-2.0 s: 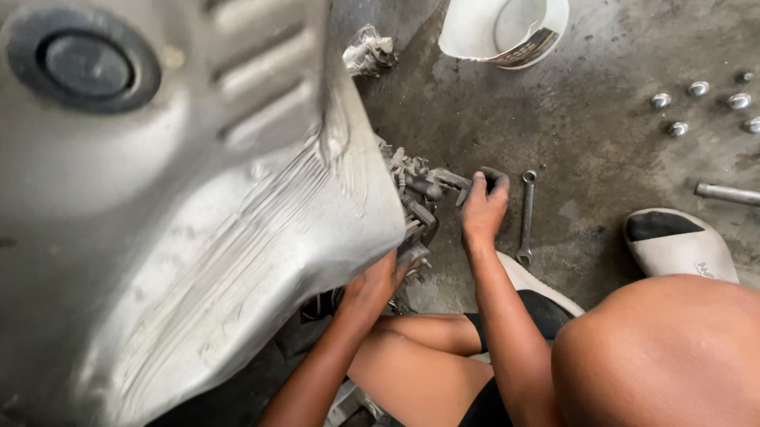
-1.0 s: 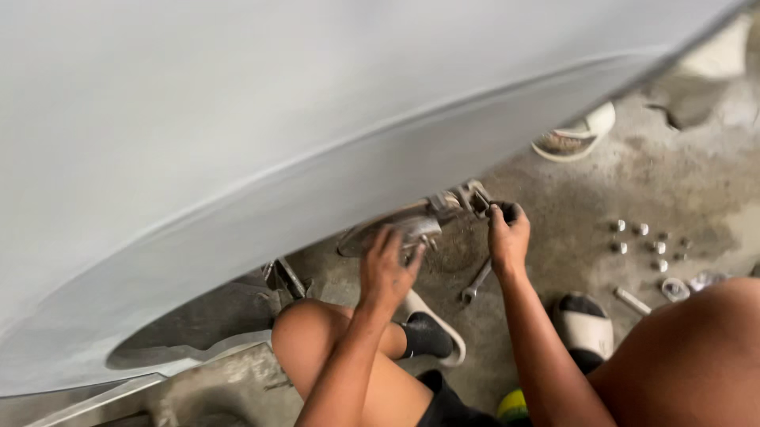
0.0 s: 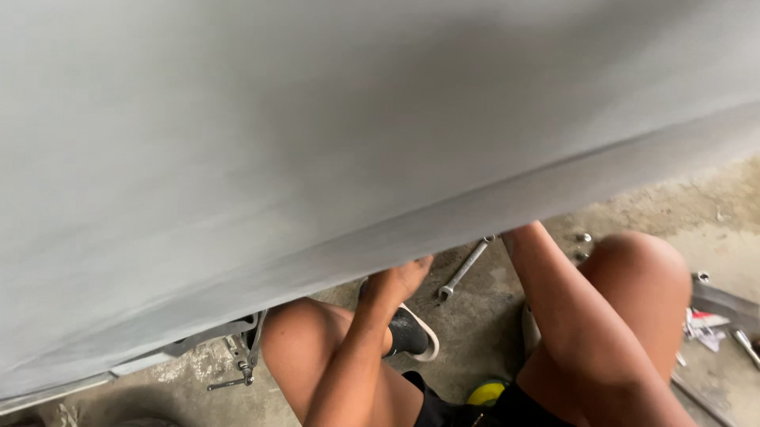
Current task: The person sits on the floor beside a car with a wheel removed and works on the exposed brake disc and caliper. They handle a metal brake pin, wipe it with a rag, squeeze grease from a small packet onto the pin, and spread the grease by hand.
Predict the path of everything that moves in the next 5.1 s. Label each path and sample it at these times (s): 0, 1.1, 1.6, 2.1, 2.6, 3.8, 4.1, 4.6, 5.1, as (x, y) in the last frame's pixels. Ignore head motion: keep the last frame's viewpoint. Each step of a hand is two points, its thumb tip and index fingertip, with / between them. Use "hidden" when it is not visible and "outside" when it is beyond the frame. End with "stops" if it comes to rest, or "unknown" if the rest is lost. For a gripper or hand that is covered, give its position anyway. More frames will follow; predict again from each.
metal brake caliper slide pin: hidden hidden hidden (490, 215) (473, 218) hidden hidden hidden hidden
left hand: (434, 247)/(422, 230) (409, 240)/(402, 231) (457, 229)/(450, 217) (493, 238)/(496, 236) (478, 236)/(485, 241) (421, 198)/(403, 181) (384, 157)/(372, 146) (364, 155)/(351, 146) (337, 163)/(324, 153)
right hand: (475, 163)/(473, 158) (500, 153)/(496, 141) (505, 159)/(485, 144) (504, 210)/(482, 197) (489, 219)/(469, 211) (558, 126)/(555, 122) (558, 133)/(558, 122) (553, 145)/(556, 134) (553, 145)/(554, 134)

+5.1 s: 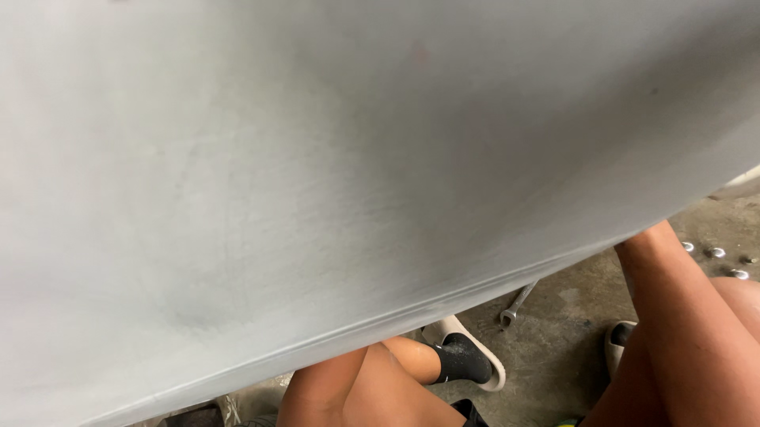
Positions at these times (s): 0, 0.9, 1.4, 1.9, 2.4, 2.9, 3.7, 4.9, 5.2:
metal brake caliper slide pin: hidden hidden hidden hidden hidden hidden hidden (694, 253) (580, 302)
left hand: (343, 222)/(340, 210) (317, 236)/(316, 223) (310, 231)/(308, 218) (308, 230)/(308, 216) (298, 227)/(300, 214) (292, 226)/(294, 212) (295, 233)/(300, 217) (574, 311)/(553, 298) (512, 276)/(533, 281)
right hand: (575, 163)/(577, 149) (581, 165)/(582, 149) (572, 162)/(572, 146) (569, 156)/(567, 140) (571, 152)/(569, 135) (579, 149)/(576, 131) (581, 149)/(576, 131) (719, 237)/(695, 220) (582, 275)/(580, 264)

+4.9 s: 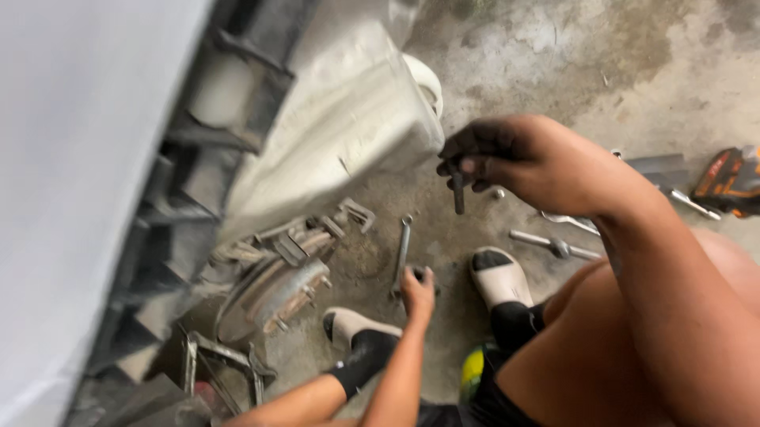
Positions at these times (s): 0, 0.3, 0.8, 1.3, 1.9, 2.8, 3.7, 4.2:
metal brake caliper slide pin: (457, 190) (415, 263) (380, 325) (349, 345) (387, 338) (443, 418) (482, 382) (418, 395)
crumpled grease-stained white rag: hidden (611, 204) (611, 204) (591, 216) (440, 339) outside (492, 362) (452, 357)
left hand: (434, 263)/(415, 259) (361, 261)/(382, 257) (360, 306)/(375, 306) (358, 343)/(358, 336) (404, 340)/(397, 326) outside/(429, 411) (464, 370)/(491, 381) (385, 401)/(416, 417)
right hand: (466, 170)/(448, 160) (401, 241)/(396, 232) (601, 206)/(614, 191) (598, 211)/(620, 207) (473, 357)/(454, 304) outside/(483, 412) (478, 357)/(475, 349) (466, 366)/(470, 334)

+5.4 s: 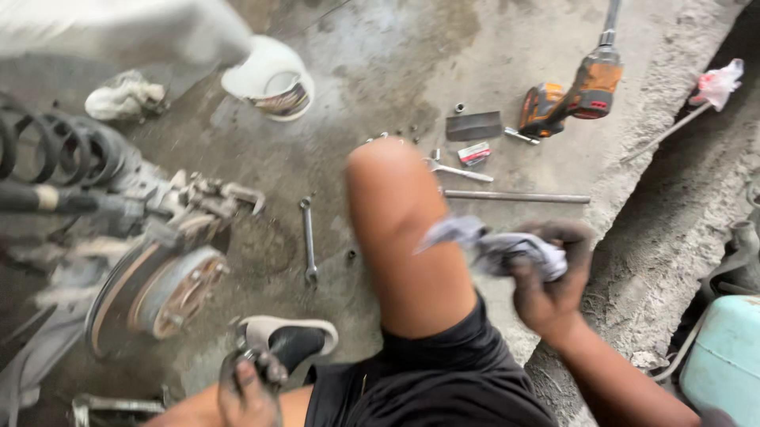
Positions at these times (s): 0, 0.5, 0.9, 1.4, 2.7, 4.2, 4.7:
metal brake caliper slide pin: (246, 359) (248, 369) (244, 367) (191, 285) (169, 260) hidden hidden
small red, white and black grease packet: (474, 153) (474, 153) (476, 128) (220, 176) (161, 238) (207, 241) (219, 275)
left hand: (242, 363)/(261, 359) (247, 385)/(242, 380) (239, 383)/(239, 378) (169, 284)/(181, 274) (193, 259)/(183, 257) (222, 255)/(219, 260) (209, 280)/(220, 292)
right hand: (507, 253)/(527, 226) (487, 156)/(482, 139) (465, 139)/(468, 132) (263, 183)/(257, 191) (222, 239)/(216, 234) (227, 170)/(235, 183) (247, 199)/(271, 213)

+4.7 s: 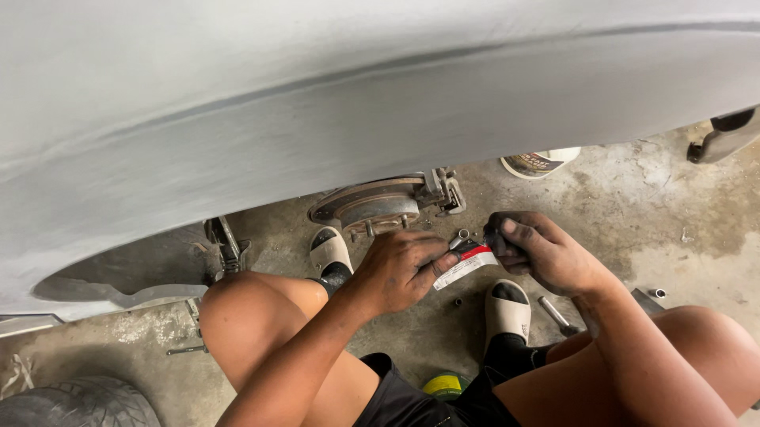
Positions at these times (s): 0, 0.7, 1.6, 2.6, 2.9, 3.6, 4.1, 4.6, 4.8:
metal brake caliper slide pin: hidden hidden hidden (414, 255) (421, 231) (441, 227) (450, 231) stops
small red, white and black grease packet: (465, 261) (422, 249) (461, 250) (474, 228) (478, 225) (459, 234) (458, 237) (462, 236) (467, 234)
left hand: (455, 257)/(435, 266) (412, 249)/(395, 262) (448, 254)/(443, 249) (419, 238)/(425, 222) (410, 232)/(415, 219) (435, 248)/(422, 236) (446, 252)/(429, 238) (444, 256)/(429, 245) (444, 255)/(429, 244)
right hand: (505, 224)/(502, 247) (619, 152)/(609, 170) (467, 259)/(466, 250) (482, 224)/(477, 209) (484, 228)/(473, 225) (468, 241)/(477, 251) (469, 241)/(481, 248) (470, 237)/(483, 245) (473, 236)/(486, 244)

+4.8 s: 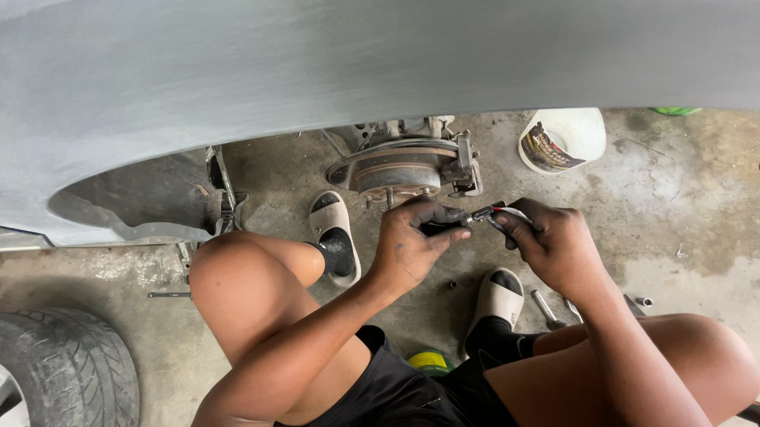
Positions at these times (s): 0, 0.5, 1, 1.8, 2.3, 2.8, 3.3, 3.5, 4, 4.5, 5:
metal brake caliper slide pin: (477, 215) (472, 216) (470, 201) (475, 206) (469, 208) (482, 218) (482, 227) (477, 222) (485, 217) stops
small red, white and black grease packet: (506, 215) (540, 195) (527, 204) (514, 207) (545, 196) (537, 219) (536, 234) (501, 242) stops
left hand: (468, 234)/(453, 222) (460, 229)/(452, 218) (455, 215)/(454, 206) (461, 220)/(458, 212) (450, 220)/(451, 211) (461, 228)/(461, 221) (463, 242)/(459, 227) (460, 241)/(452, 225) (472, 240)/(462, 228) stops
right hand: (500, 219)/(509, 230) (533, 201)/(531, 206) (521, 211)/(510, 220) (514, 212)/(510, 220) (548, 209)/(525, 201) (537, 221)/(519, 203) (535, 237)/(540, 214) (518, 241)/(527, 201) (511, 248)/(513, 209) (521, 254)/(511, 218) (513, 255)/(499, 220)

